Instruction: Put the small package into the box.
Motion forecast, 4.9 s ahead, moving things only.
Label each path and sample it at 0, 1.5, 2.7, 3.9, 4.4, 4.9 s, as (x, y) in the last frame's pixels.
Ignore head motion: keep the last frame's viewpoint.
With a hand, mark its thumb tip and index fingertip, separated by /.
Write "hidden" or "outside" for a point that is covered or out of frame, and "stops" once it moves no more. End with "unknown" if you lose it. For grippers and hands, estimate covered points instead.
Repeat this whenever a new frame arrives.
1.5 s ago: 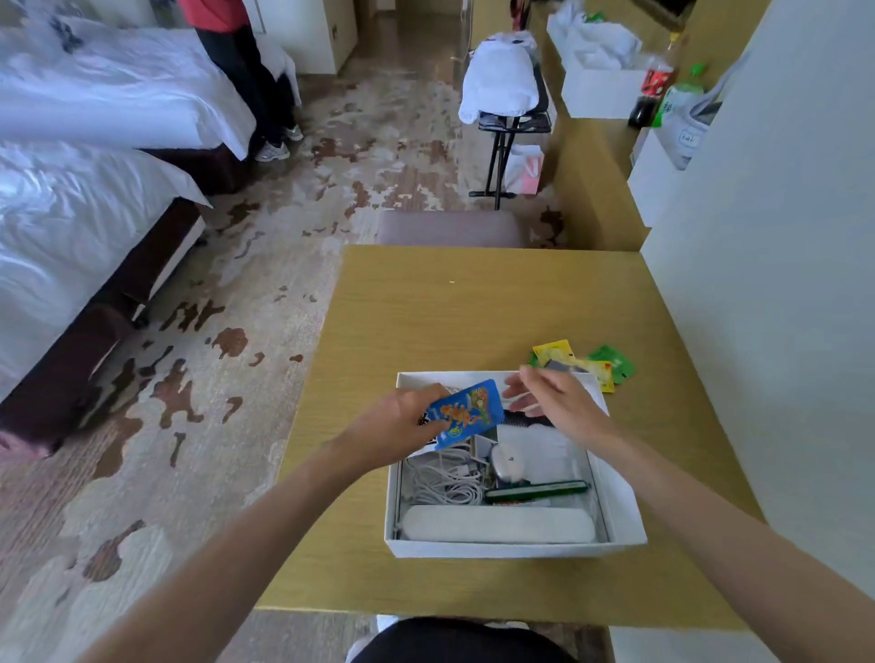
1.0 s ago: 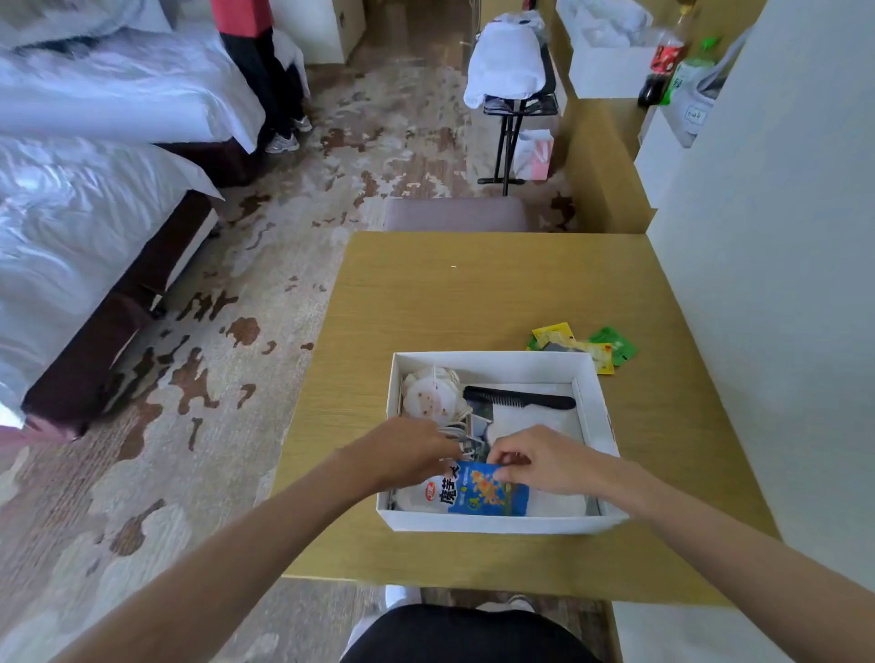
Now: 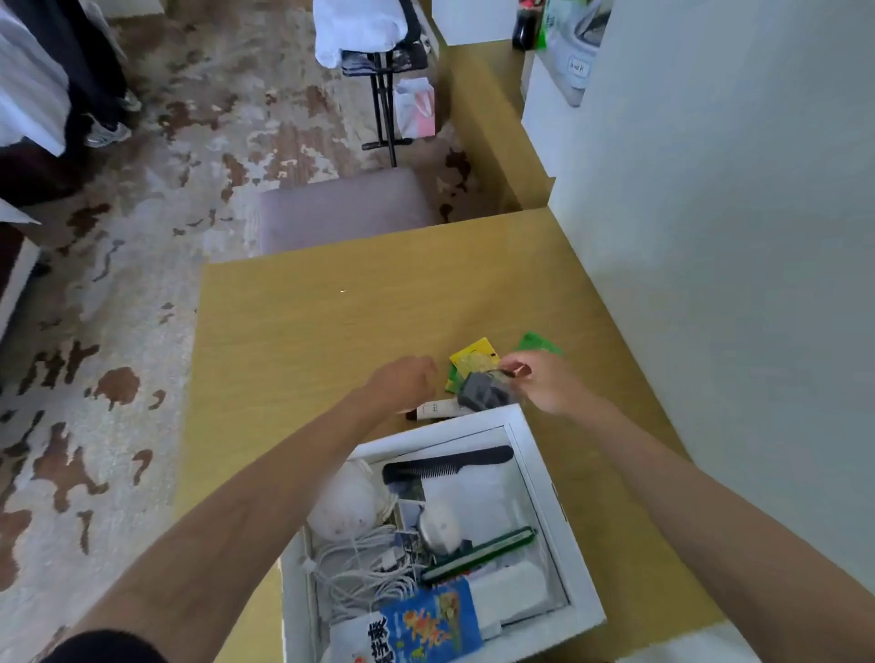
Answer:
small white tube: (435, 410) (385, 463) (434, 520) (481, 566) stops
clear plastic bag with dark item: (485, 390) (473, 456) (471, 488) stops
bunch of yellow and green tea bags: (473, 361) (473, 361) (473, 361) (473, 361) (490, 374) (491, 376)
left hand: (431, 384)/(434, 371) (384, 488)/(375, 478) (417, 542)/(418, 509) (466, 382)/(445, 374) (473, 374)/(433, 361) (459, 384)/(447, 355)
right hand: (505, 384)/(498, 368) (482, 513)/(466, 446) (464, 537)/(449, 487) (536, 379)/(527, 360) (518, 404)/(509, 354) (529, 385)/(513, 364)

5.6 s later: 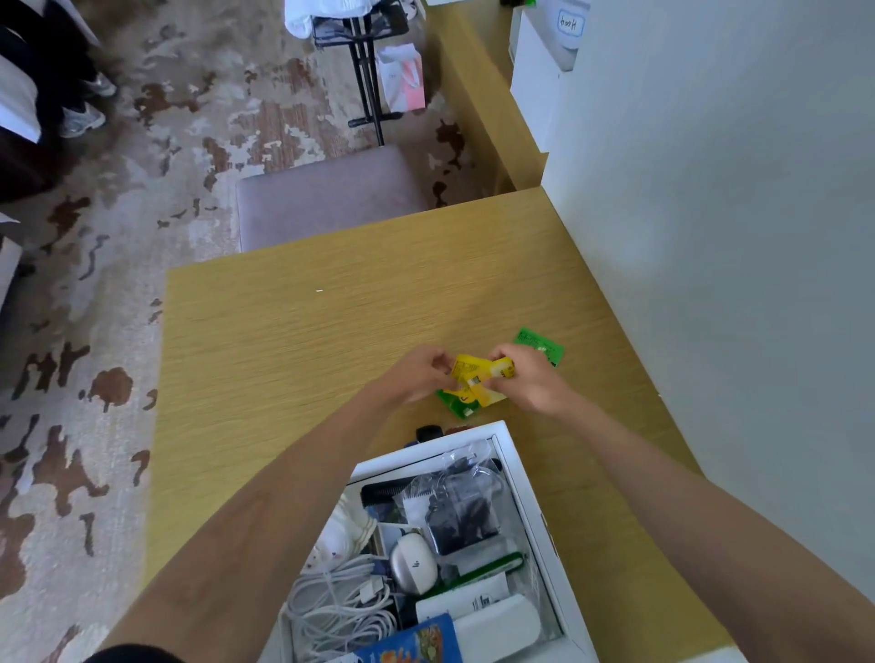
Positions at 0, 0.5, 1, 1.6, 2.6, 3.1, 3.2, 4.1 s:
bunch of yellow and green tea bags: (474, 380) (478, 370) (368, 465) (402, 545) (484, 542) (439, 501) (427, 505) (376, 520)
left hand: (459, 389)/(454, 376) (417, 369)/(422, 360) (322, 481)/(325, 466) (378, 539)/(383, 538) (440, 633)/(448, 586) (366, 550)/(375, 521) (350, 553)/(360, 522) (329, 563)/(339, 541)
right hand: (484, 382)/(487, 368) (483, 365)/(484, 338) (367, 452)/(394, 415) (418, 541)/(428, 495) (497, 532)/(480, 507) (461, 487)/(447, 475) (448, 490)/(438, 480) (408, 505)/(376, 486)

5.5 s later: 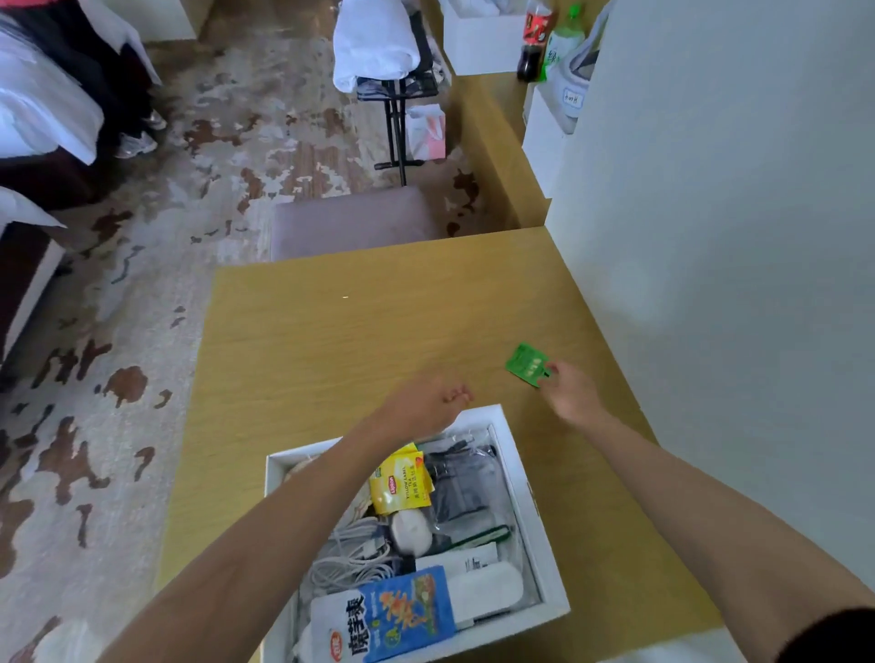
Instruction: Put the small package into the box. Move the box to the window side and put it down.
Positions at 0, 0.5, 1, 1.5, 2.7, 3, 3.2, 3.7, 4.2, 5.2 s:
white cardboard box: (410, 543) (410, 543) (410, 543) (410, 543) (419, 449) (425, 445) (427, 449) (347, 474) (190, 597) (205, 586)
green tea bag: (529, 365) (522, 371) (518, 349) (538, 367) (172, 531) stops
blue and brown key fob bunch: hidden hidden hidden hidden hidden hidden hidden (452, 369) (452, 369) (430, 378)
left hand: (465, 395)/(470, 401) (449, 420)/(440, 424) (429, 420)/(430, 402) (451, 371)/(443, 364) (315, 430)/(314, 396) (324, 448)/(328, 434) (320, 459)/(319, 461) (216, 540)/(218, 541) outside (229, 459)/(226, 431)
right hand: (543, 378)/(544, 367) (526, 380)/(533, 362) (528, 354)/(534, 334) (550, 370)/(554, 350) (510, 404)/(531, 363) (531, 430)/(531, 436) (532, 437)/(539, 457) (456, 426)/(467, 453) (316, 501)/(322, 518) (440, 394)/(429, 375)

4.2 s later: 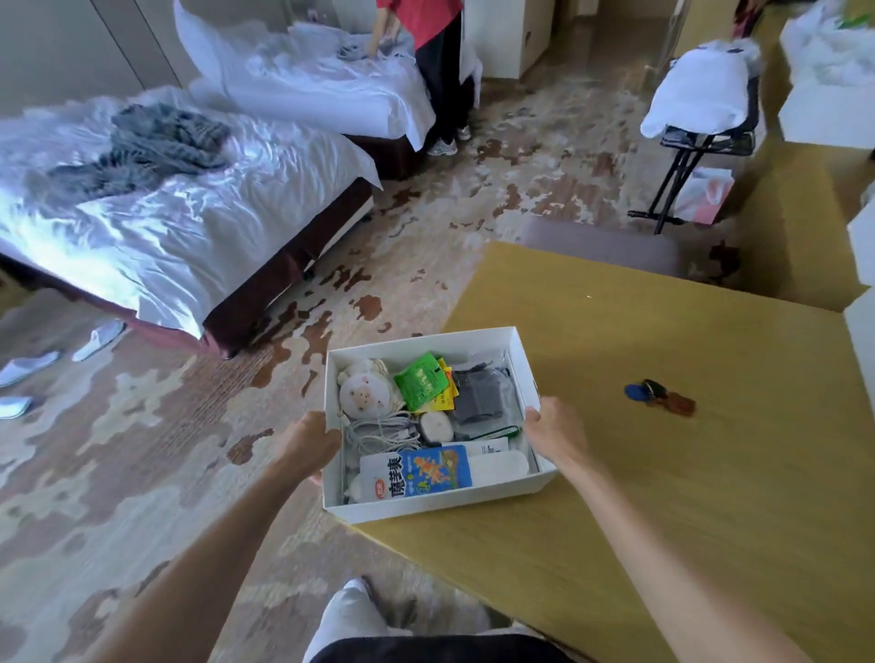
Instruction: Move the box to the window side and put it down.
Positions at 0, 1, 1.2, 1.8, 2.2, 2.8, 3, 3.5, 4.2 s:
white cardboard box: (433, 425) (525, 375) (543, 359) (462, 409) (472, 408) (312, 412) (173, 422) outside outside
blue and brown key fob bunch: (659, 396) (641, 396) (622, 411) (489, 409) (479, 434) stops
left hand: (329, 433)/(338, 441) (495, 353)/(497, 335) (507, 351)/(512, 336) (370, 400)/(368, 377) (354, 414)/(345, 417) (209, 470)/(211, 485) (117, 497)/(120, 516) outside outside
right hand: (532, 418)/(532, 432) (654, 407)/(648, 389) (638, 401)/(641, 405) (482, 382)/(490, 391) (541, 402)/(550, 383) (401, 379)/(400, 382) (300, 380)/(301, 382) (35, 398)/(42, 405) outside

